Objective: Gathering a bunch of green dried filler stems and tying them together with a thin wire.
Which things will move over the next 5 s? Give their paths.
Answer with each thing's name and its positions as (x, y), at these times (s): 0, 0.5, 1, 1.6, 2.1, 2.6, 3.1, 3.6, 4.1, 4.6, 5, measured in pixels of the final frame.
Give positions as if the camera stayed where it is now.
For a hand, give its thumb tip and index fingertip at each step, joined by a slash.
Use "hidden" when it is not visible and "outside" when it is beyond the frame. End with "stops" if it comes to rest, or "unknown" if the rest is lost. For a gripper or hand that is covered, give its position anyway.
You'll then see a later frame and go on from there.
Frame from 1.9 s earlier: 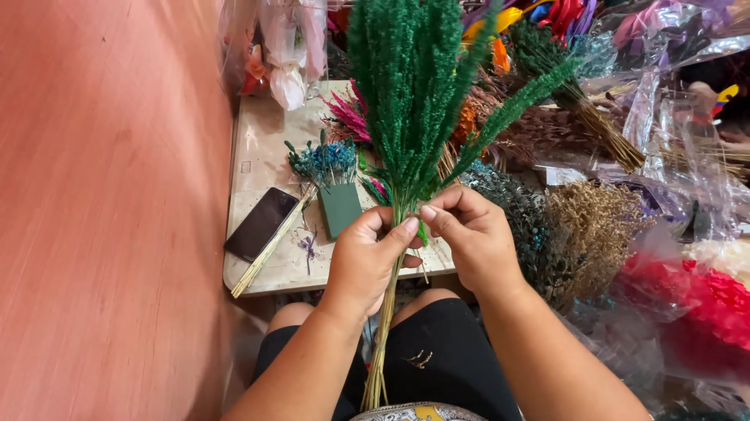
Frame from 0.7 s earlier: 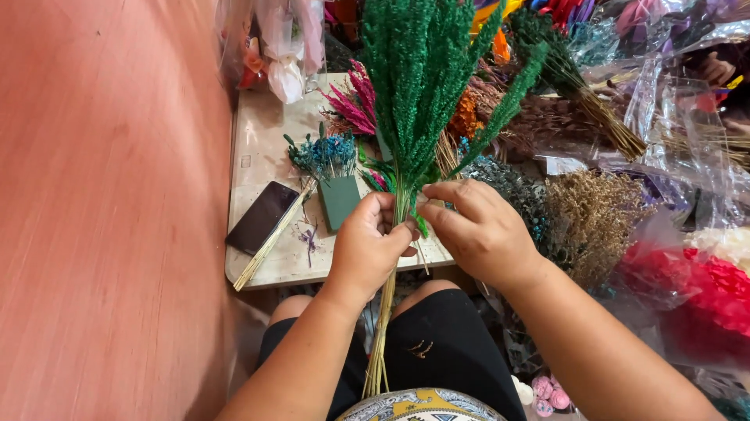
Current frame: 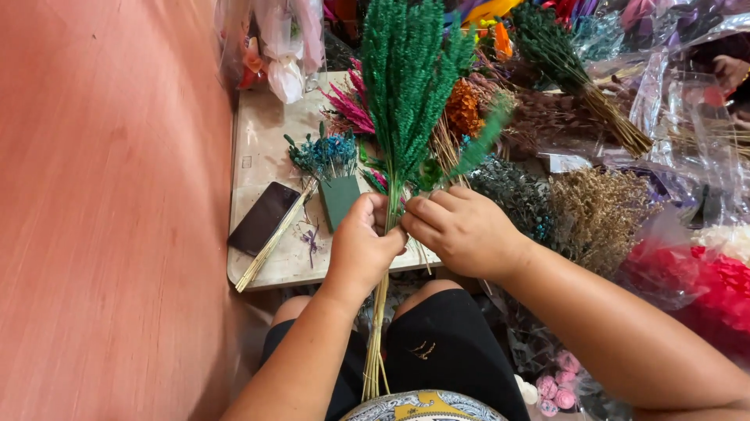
bunch of green dried filler stems: (402, 138) (390, 139) (376, 138) (406, 140) (403, 139) (406, 139) (400, 139) (397, 137) (384, 139) (387, 136) (405, 137)
left hand: (405, 226)/(398, 208) (395, 222)/(387, 193) (382, 210)/(377, 192) (404, 213)/(399, 203) (405, 211)/(401, 203) (405, 222)/(394, 203) (403, 220)/(386, 203) (396, 220)/(382, 196) (386, 220)/(365, 178) (389, 221)/(375, 185) (396, 219)/(395, 192)
right hand: (416, 226)/(408, 219) (419, 187)/(415, 185) (417, 230)/(400, 190) (410, 190)/(416, 192) (416, 193)/(421, 198) (426, 194)/(429, 200) (412, 219)/(405, 217) (414, 223)/(399, 215) (399, 211)/(396, 211) (408, 225)/(403, 222) (416, 197)/(408, 183)

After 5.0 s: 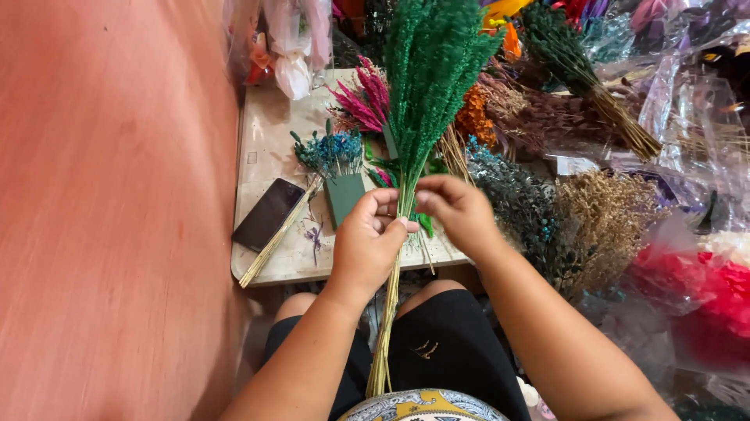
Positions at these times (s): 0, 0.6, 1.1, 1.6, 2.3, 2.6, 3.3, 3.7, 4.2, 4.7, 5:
left hand: (404, 221)/(403, 193) (409, 221)/(410, 197) (416, 213)/(402, 191) (426, 212)/(411, 192) (412, 209)/(409, 204) (399, 197)/(405, 194) (421, 200)/(418, 197) (426, 197)/(426, 194) (426, 198)/(426, 194) (420, 204)/(423, 186) (390, 201)/(405, 181)
right hand: (423, 198)/(416, 184) (434, 187)/(435, 189) (439, 187)/(438, 190) (437, 203)/(436, 197) (472, 166)/(465, 164) (422, 222)/(413, 205) (446, 177)/(446, 184) (452, 189)/(450, 178) (451, 186)/(437, 187) (435, 179)/(428, 179) (427, 246)/(420, 208)

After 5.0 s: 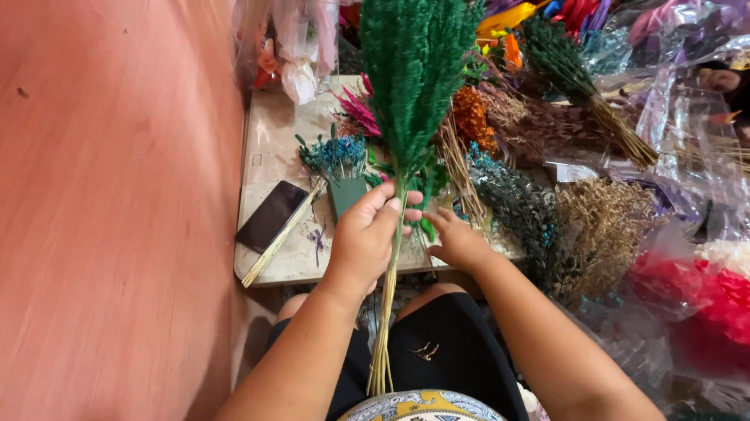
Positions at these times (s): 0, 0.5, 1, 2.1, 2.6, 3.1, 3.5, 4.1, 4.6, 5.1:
bunch of green dried filler stems: (408, 138) (421, 142) (437, 136) (413, 138) (405, 140) (409, 141) (402, 140) (421, 139) (438, 138) (453, 143)
left hand: (396, 203)/(410, 184) (422, 205)/(410, 182) (440, 212)/(427, 190) (425, 209)/(410, 193) (414, 206)/(397, 176) (411, 207)/(399, 178) (397, 199)/(397, 181) (426, 205)/(411, 183) (434, 211)/(417, 195) (440, 213)/(428, 197)
right hand: (429, 250)/(423, 212) (432, 188)/(430, 178) (434, 196)/(435, 196) (436, 210)/(428, 205) (426, 199)/(427, 199) (432, 174)/(432, 172) (429, 246)/(416, 224) (433, 189)/(433, 178) (432, 194)/(433, 194) (445, 202)/(444, 206)

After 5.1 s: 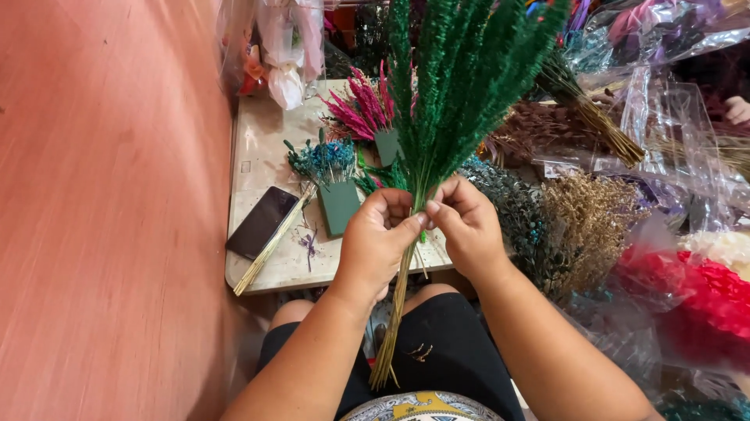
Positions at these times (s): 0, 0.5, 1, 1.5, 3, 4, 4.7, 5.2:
bunch of green dried filler stems: (436, 145) (453, 150) (432, 145) (411, 142) (426, 141) (418, 138) (402, 143) (407, 142)
left hand: (426, 215)/(414, 199) (445, 226)/(435, 209) (430, 219)/(416, 205) (416, 203)/(399, 200) (412, 203)/(409, 192) (416, 215)/(408, 192) (412, 213)/(395, 191) (407, 218)/(375, 165)
right hand: (430, 204)/(430, 208) (453, 210)/(457, 208) (448, 203)/(449, 206) (428, 214)/(416, 208) (422, 210)/(418, 192) (437, 191)/(437, 194) (425, 214)/(409, 208) (424, 210)/(418, 209)

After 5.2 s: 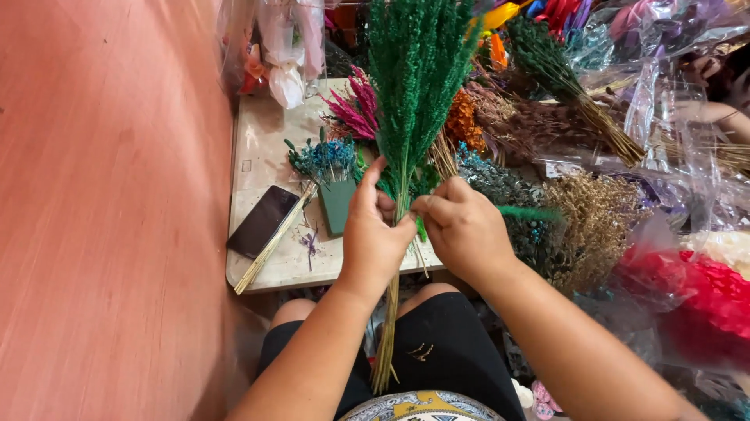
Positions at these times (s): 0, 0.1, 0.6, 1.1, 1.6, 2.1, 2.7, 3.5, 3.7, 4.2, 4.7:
bunch of green dried filler stems: (407, 140) (403, 141) (409, 140) (429, 144) (428, 144) (432, 144) (435, 143) (429, 144) (423, 143) (419, 141) (411, 142)
left hand: (407, 216)/(375, 162) (405, 215)/(369, 157) (404, 206)/(390, 177) (421, 210)/(414, 192) (416, 208)/(414, 197) (416, 207)/(419, 198) (416, 205)/(418, 197) (424, 213)/(410, 194) (420, 210)/(405, 193) (413, 213)/(397, 194) (406, 209)/(390, 175)
right hand: (424, 208)/(418, 207) (422, 205)/(417, 202) (425, 231)/(412, 208) (432, 191)/(428, 183) (436, 190)/(436, 193) (437, 193)/(432, 189) (434, 194)/(436, 189) (440, 196)/(443, 196) (435, 204)/(437, 195) (426, 211)/(424, 208) (432, 188)/(427, 187)

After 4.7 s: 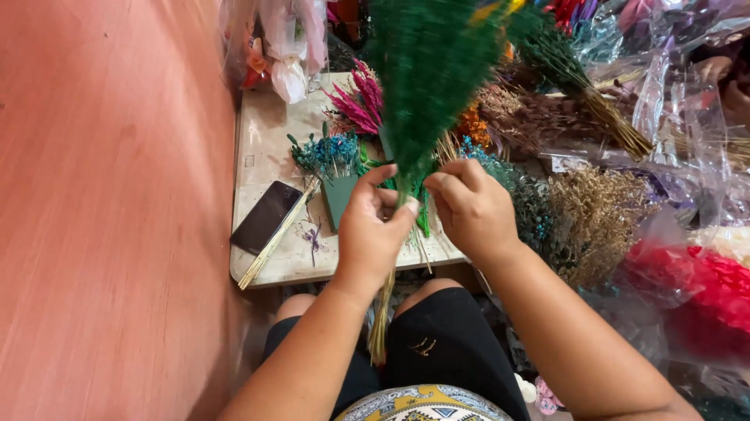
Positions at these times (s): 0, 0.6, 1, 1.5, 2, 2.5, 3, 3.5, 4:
left hand: (410, 206)/(394, 171) (401, 193)/(402, 188) (410, 200)/(408, 191) (415, 197)/(418, 187) (417, 210)/(412, 184) (417, 223)/(413, 188) (402, 218)/(395, 182) (403, 224)/(387, 179) (404, 221)/(381, 170)
right hand: (436, 185)/(431, 184) (422, 198)/(423, 170) (421, 187)/(424, 185) (426, 187)/(428, 185) (442, 182)/(442, 183) (439, 187)/(439, 190) (417, 214)/(405, 210) (419, 219)/(409, 215) (418, 207)/(418, 206)

